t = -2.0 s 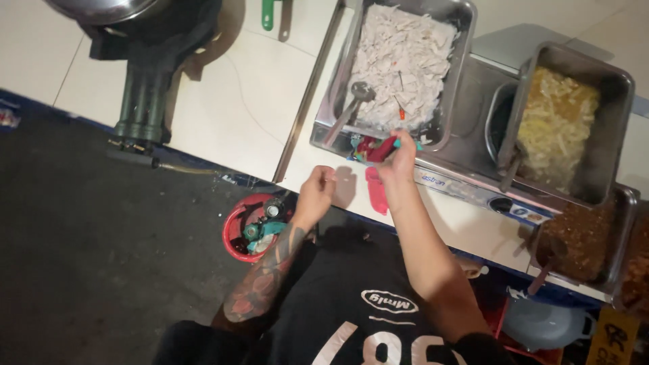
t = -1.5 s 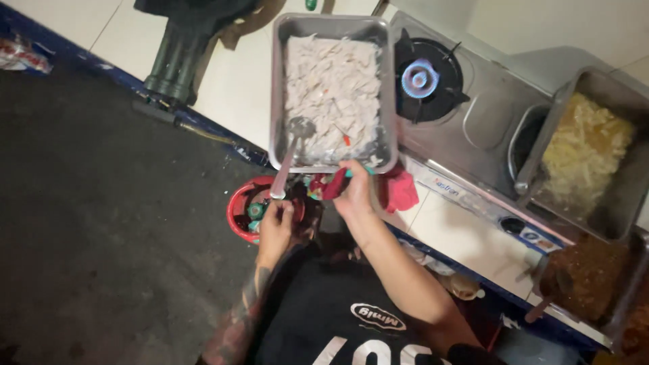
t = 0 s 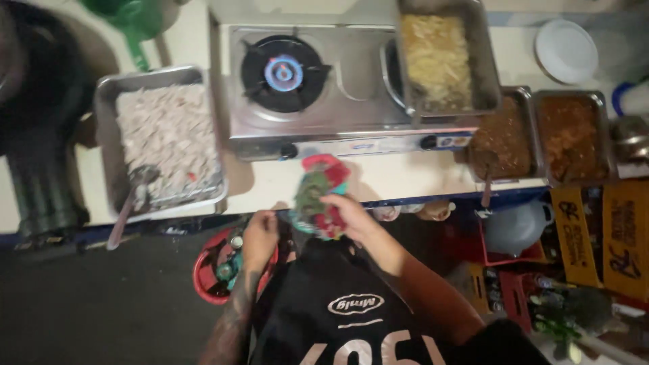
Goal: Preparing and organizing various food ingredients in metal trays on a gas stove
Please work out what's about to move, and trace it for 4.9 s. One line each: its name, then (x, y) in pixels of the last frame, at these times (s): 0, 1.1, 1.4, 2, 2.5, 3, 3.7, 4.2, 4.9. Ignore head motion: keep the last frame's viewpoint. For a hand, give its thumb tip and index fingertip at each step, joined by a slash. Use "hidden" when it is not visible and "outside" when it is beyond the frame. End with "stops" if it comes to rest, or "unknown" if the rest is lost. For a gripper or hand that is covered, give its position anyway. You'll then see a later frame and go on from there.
teal patterned pot holder: (318, 203) (377, 177) (366, 176) (366, 189) (361, 181) (410, 173) (462, 135) (460, 117) (459, 135)
red cloth: (320, 163) (328, 177) (290, 177) stops
metal serving spoon: (418, 109) (418, 109) (418, 109) (418, 109) (416, 97) (427, 52) (440, 82) (436, 98) (426, 100)
left hand: (272, 213)/(273, 213) (315, 190)/(315, 175) (294, 197)/(272, 178) (410, 147)/(402, 126) (413, 98)/(409, 92) (418, 66)/(415, 53) (441, 78)/(430, 81) (439, 113)/(434, 112) (306, 184)/(302, 176)
right hand: (313, 192)/(324, 198) (385, 186)/(381, 170) (368, 182)/(370, 174) (385, 174)/(386, 173) (364, 185)/(358, 174) (420, 172)/(418, 170) (483, 115)/(474, 116) (470, 111)/(458, 123) (472, 130)/(467, 132)

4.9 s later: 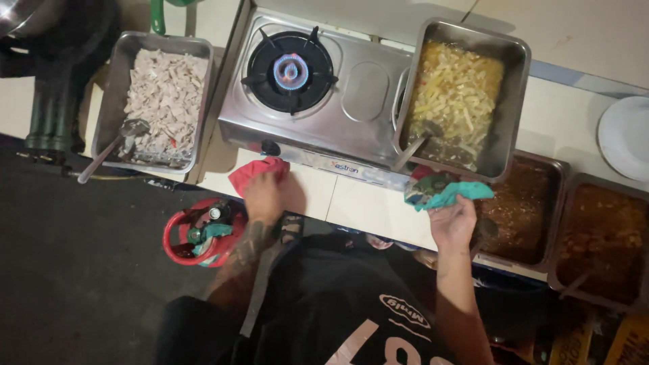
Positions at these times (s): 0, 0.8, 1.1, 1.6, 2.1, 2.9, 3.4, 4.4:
teal patterned pot holder: (446, 192) (370, 203) (358, 198) (370, 205) (385, 202) (390, 217) (377, 219) (373, 196)
red cloth: (257, 173) (353, 124) (343, 144) (296, 185) stops
left hand: (273, 185)/(273, 177) (352, 116)/(354, 106) (349, 132)/(350, 129) (325, 195)/(323, 180) (368, 210)/(375, 202) (371, 221)/(387, 214) (362, 221)/(370, 214) (358, 202)/(360, 196)
right hand: (460, 193)/(454, 192) (366, 210)/(375, 199) (353, 214)/(360, 208) (378, 205)/(382, 198) (387, 208)/(384, 211) (398, 217)/(395, 211) (379, 214)/(382, 214) (447, 319)/(449, 322)

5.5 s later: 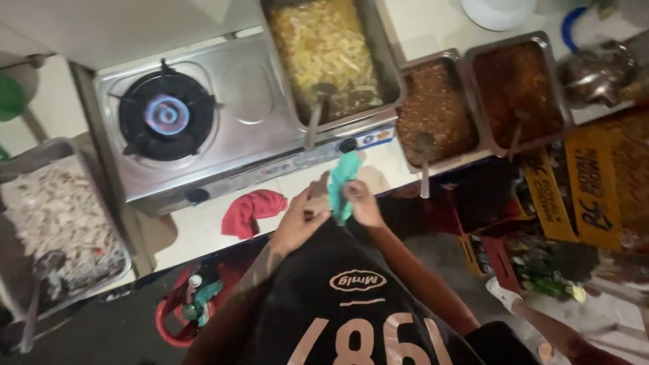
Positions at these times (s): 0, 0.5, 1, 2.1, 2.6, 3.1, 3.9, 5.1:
metal tray of brown minced stew: (438, 112) (438, 112) (438, 115) (463, 179) (266, 126) (147, 112) (138, 112) (139, 105)
metal serving spoon: (425, 164) (425, 164) (425, 164) (425, 164) (425, 164) (425, 164) (425, 164) (171, 127)
left hand: (330, 210)/(312, 185) (334, 197)/(337, 179) (336, 197)/(336, 180) (332, 207)/(333, 189) (270, 241)/(267, 228) (220, 268)/(217, 257) (187, 265)/(185, 255) (133, 149)/(130, 151)
right hand: (346, 187)/(346, 185) (448, 178)/(444, 181) (440, 160)/(444, 163) (474, 246)/(475, 229) (330, 191)/(330, 185) (189, 164)/(202, 158) (156, 157)/(197, 155) (228, 152)/(234, 145)

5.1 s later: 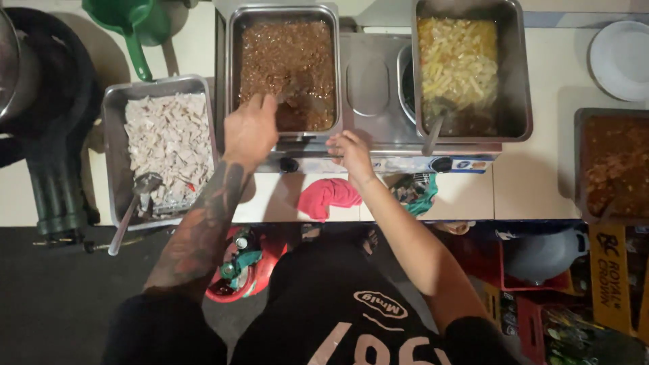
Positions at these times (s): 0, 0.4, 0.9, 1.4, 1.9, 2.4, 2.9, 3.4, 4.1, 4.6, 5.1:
metal serving spoon: (281, 98) (259, 76) (243, 108) (234, 71) (242, 118) (272, 48) (305, 78) (273, 102) (291, 83) (292, 104) (287, 64)
left hand: (274, 109)/(270, 110) (269, 90)/(261, 90) (232, 125)/(227, 128) (228, 101)/(225, 98) (240, 147)/(241, 142) (258, 79)/(257, 70) (293, 97)/(295, 93) (260, 125)/(260, 127) (276, 112)/(277, 100) (279, 128)/(279, 120) (273, 93)/(276, 79)

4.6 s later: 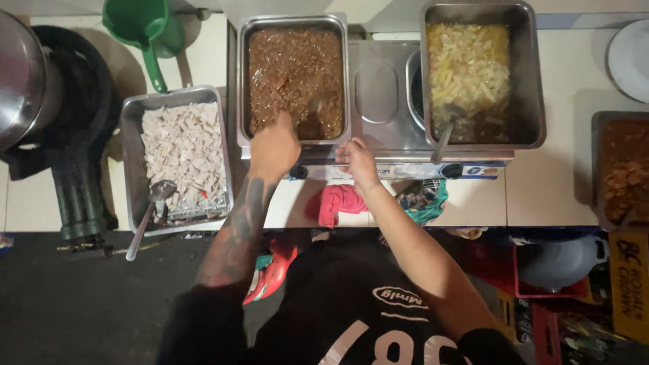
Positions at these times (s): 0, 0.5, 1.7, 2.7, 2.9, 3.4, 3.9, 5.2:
teal patterned pot holder: (423, 201) (423, 201) (423, 201) (429, 200) (419, 203) (437, 207) (526, 209) (492, 149)
metal serving spoon: (446, 134) (446, 134) (446, 134) (446, 134) (446, 134) (446, 134) (446, 134) (466, 77)
metal serving spoon: (302, 114) (297, 75) (284, 103) (267, 124) stops
left hand: (289, 137)/(289, 129) (283, 103)/(286, 88) (271, 132)/(271, 129) (382, 204)/(372, 194) (370, 212)/(368, 204) (415, 205)/(416, 195) (496, 165)/(488, 147) (469, 65)/(468, 57)
right hand: (345, 144)/(343, 145) (346, 144)/(344, 143) (345, 143)/(344, 146) (411, 201)/(412, 200) (418, 207)/(419, 203) (433, 213)/(428, 197) (498, 219)/(506, 191) (509, 146)/(485, 148)

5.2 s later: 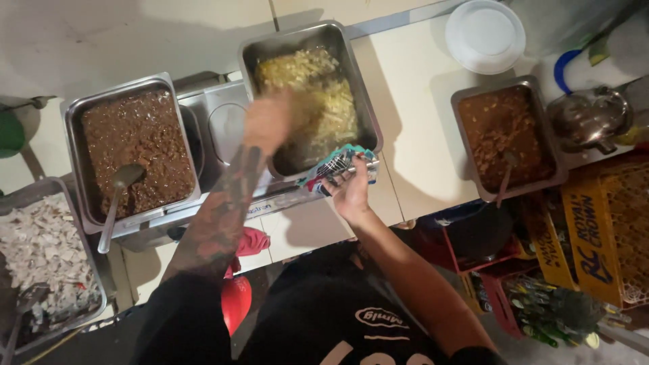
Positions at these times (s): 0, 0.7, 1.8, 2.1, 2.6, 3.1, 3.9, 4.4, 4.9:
metal tray of yellow vegetables: (310, 101) (309, 101) (308, 115) (309, 127) (401, 142) (439, 134) (420, 104) (418, 105) (415, 107)
teal patterned pot holder: (337, 168) (330, 165) (331, 181) (339, 195) (414, 216) (441, 201) (424, 162) (420, 174) (418, 189)
metal serving spoon: (296, 106) (253, 65) (275, 170) (285, 191) (373, 197) (413, 182) (399, 156) (396, 150) (396, 161)
left hand: (282, 99)/(282, 91) (258, 74)/(255, 74) (270, 195)/(272, 195) (280, 216)/(286, 213) (365, 228)/(362, 213) (401, 212)/(398, 201) (398, 184)/(395, 174) (399, 184)/(394, 169) (391, 205)/(383, 190)
right hand: (355, 160)/(345, 163) (345, 152)/(341, 157) (344, 159)/(346, 164) (353, 169)/(354, 171) (421, 196)/(419, 198) (448, 185)/(448, 187) (426, 150)/(426, 154) (426, 172)/(425, 173) (416, 197)/(416, 192)

